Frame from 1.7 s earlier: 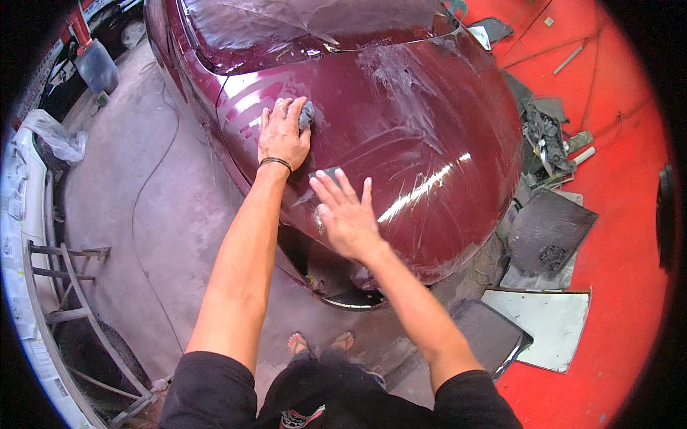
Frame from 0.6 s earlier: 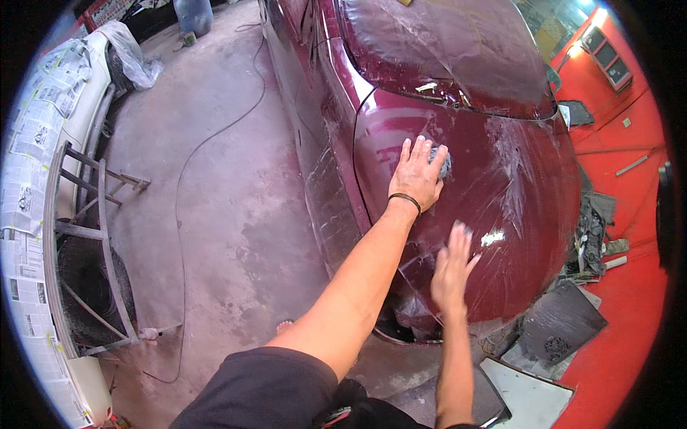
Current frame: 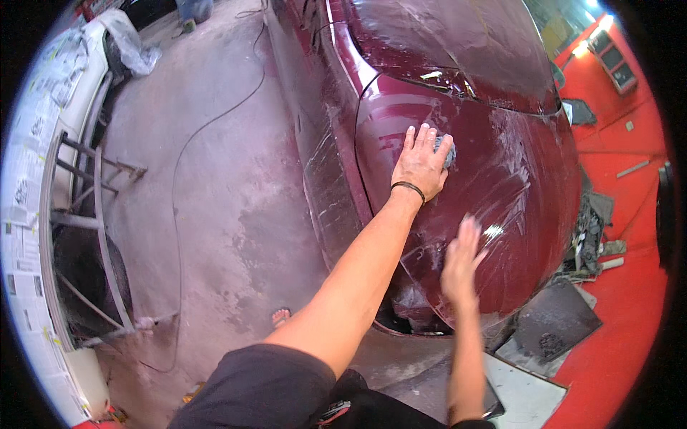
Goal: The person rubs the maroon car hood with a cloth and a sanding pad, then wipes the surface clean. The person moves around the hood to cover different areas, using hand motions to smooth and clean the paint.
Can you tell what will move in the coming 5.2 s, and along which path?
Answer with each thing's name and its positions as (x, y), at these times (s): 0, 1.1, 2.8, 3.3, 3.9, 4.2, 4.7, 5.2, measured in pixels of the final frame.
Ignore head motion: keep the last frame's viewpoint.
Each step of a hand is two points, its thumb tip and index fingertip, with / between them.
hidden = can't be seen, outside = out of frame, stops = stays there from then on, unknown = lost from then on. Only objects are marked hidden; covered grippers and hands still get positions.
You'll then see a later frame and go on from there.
blue-gray cloth: (444, 151) (242, 352) (194, 271) (404, 166) (402, 102) (388, 107) (443, 129) (492, 162)
small dark gray sanding pad: (470, 224) hidden (437, 197) (431, 191) (424, 182) (405, 188) (407, 173) (429, 186)
left hand: (443, 167)/(448, 135) (239, 342)/(242, 340) (200, 260)/(202, 250) (418, 170)/(399, 171) (409, 113)/(400, 111) (393, 116)/(397, 111) (441, 135)/(451, 137) (491, 162)/(502, 160)
right hand: (453, 244)/(466, 221) (398, 175)/(403, 143) (408, 211)/(429, 185) (377, 190)/(400, 170) (398, 176)/(426, 177) (385, 176)/(410, 198) (389, 153)/(412, 169) (402, 169)/(425, 184)

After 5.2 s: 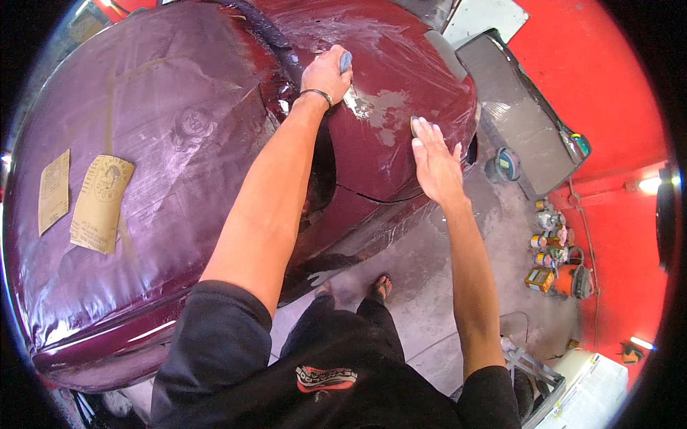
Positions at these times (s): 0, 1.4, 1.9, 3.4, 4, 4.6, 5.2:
blue-gray cloth: (345, 63) (329, 51) (335, 49) (340, 50) (336, 53) (351, 60) (343, 56)
small dark gray sanding pad: (420, 128) (346, 86) (342, 124) (389, 168) (378, 164) (381, 153) (373, 151)
left hand: (348, 64)/(339, 53) (336, 52)/(325, 47) (342, 53)/(332, 46) (343, 58)/(331, 50) (340, 58)/(327, 52) (351, 71)/(340, 54) (347, 65)/(335, 53)
right hand: (410, 155)/(410, 132) (358, 112)/(350, 88) (358, 153)/(342, 124) (392, 192)/(378, 158) (390, 198)/(373, 169) (391, 185)/(378, 155) (384, 173)/(373, 145)

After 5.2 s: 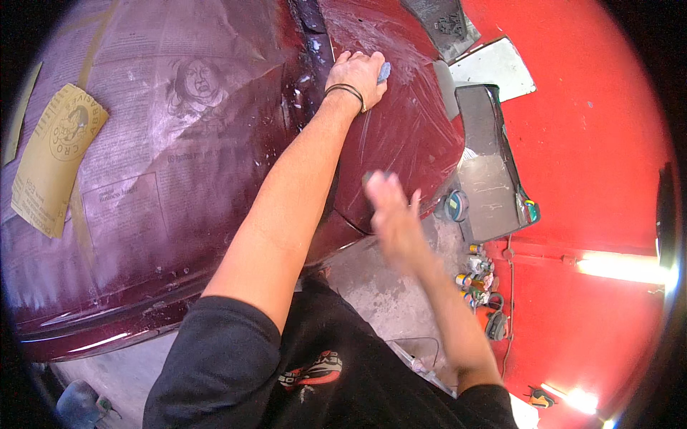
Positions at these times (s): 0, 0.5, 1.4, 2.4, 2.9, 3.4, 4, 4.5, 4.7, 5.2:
blue-gray cloth: (383, 72) (382, 70) (359, 64) (373, 54) (378, 57) (389, 60) (391, 69) (381, 66) (399, 73) (386, 68)
small dark gray sanding pad: (377, 180) (379, 182) (390, 153) (368, 100) hidden hidden (415, 125) (376, 159) (432, 121) (437, 127)
left hand: (383, 82)/(376, 65) (382, 79)/(375, 61) (371, 75)/(361, 58) (382, 55)/(373, 51) (387, 46)/(380, 46) (394, 67)/(382, 54) (390, 76)/(383, 61) (385, 74)/(377, 59) (397, 79)/(390, 65) (387, 73)/(381, 57)
right hand: (380, 206)/(378, 174) (376, 210)/(377, 176) (393, 188)/(386, 153) (362, 139)/(365, 108) (358, 112)/(367, 88) (368, 122)/(373, 99) (418, 128)/(421, 113) (370, 192)/(379, 157) (416, 130)/(426, 119) (425, 139)/(431, 125)

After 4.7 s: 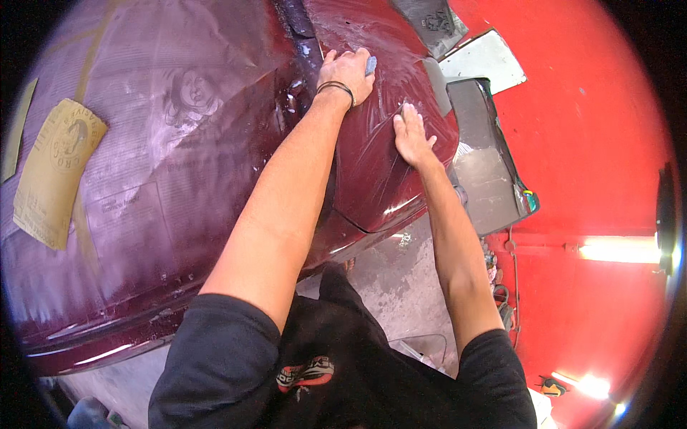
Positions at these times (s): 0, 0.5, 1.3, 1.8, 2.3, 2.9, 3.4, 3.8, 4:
blue-gray cloth: (370, 65) (357, 63) (300, 61) (283, 62) (331, 158) (388, 130) (469, 178) (462, 183) (430, 158)
small dark gray sanding pad: (408, 109) (414, 114) (391, 165) (426, 154) (466, 207) hidden hidden hidden hidden
left hand: (369, 72)/(361, 59) (359, 67)/(351, 52) (311, 61)/(304, 47) (293, 65)/(284, 49) (341, 143)/(325, 132) (398, 122)/(380, 110) (479, 177)/(473, 168) (461, 193)/(468, 172) (444, 253)/(430, 215)
right hand: (393, 120)/(402, 108) (403, 128)/(408, 113) (392, 190)/(390, 161) (433, 170)/(423, 152) (475, 204)/(466, 207) (461, 195)/(459, 196) (465, 162)/(454, 165) (464, 157)/(461, 163) (446, 129)/(419, 125)

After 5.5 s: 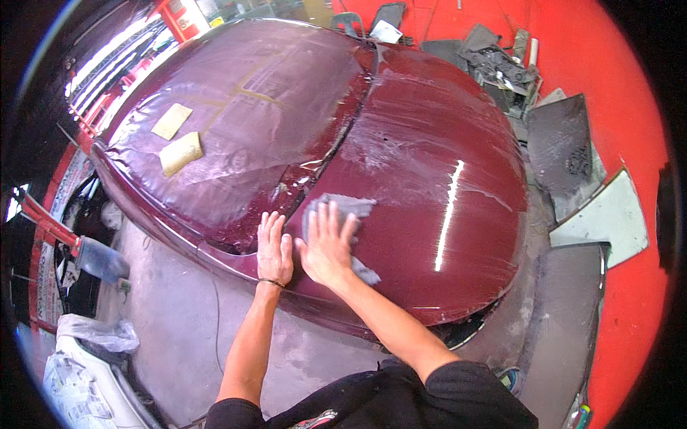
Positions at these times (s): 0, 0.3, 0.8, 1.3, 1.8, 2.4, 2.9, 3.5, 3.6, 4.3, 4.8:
blue-gray cloth: (337, 225) (385, 174) (514, 222) (344, 186) (402, 128) (522, 203) (511, 265) (335, 258) (324, 260) (304, 270) (397, 291)
left hand: (288, 237)/(283, 217) (287, 242)/(281, 223) (300, 244)/(293, 224) (303, 241)/(295, 221) (289, 246)/(287, 227) (280, 240)/(274, 219) (290, 238)/(286, 213) (296, 259)/(302, 231) (286, 257)/(296, 233) (310, 303)/(319, 277) (385, 318)/(409, 313)
right hand: (306, 239)/(322, 210) (376, 181)/(384, 162) (501, 224)/(512, 215) (320, 198)/(332, 172) (380, 131)/(392, 118) (516, 198)/(525, 202) (505, 260)/(515, 264) (327, 261)/(335, 248) (307, 258)/(318, 242) outside (416, 424)/(425, 421)

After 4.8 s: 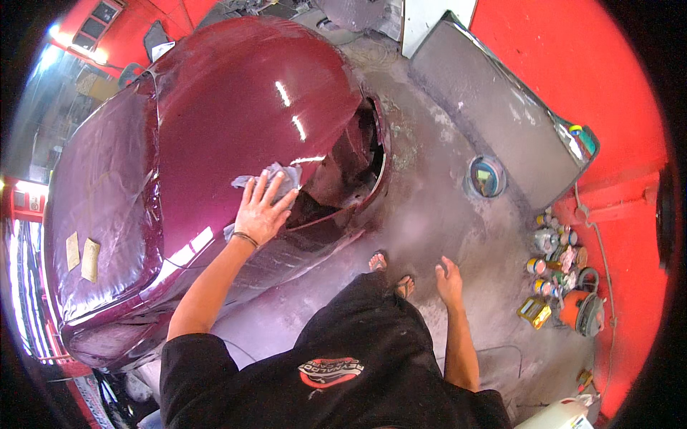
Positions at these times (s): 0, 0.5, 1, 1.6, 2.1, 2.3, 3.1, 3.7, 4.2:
blue-gray cloth: (269, 186) (335, 121) (209, 160) (319, 82) (290, 50) (272, 42) (224, 38) (186, 56) (160, 79)
left hand: (287, 212)/(296, 190) (358, 135)/(357, 119) (228, 148)/(212, 150) (342, 87)/(341, 78) (307, 49)/(305, 44) (291, 40)/(288, 36) (236, 31)/(228, 31) (194, 47)/(185, 50) (163, 71)/(155, 78)
right hand: (439, 268)/(444, 258) (471, 227)/(475, 218) (513, 213)/(514, 212) (432, 58)/(428, 55) (476, 74)/(482, 79) (459, 65)/(465, 70) outside (282, 2)/(282, 5) (210, 38)/(206, 44)

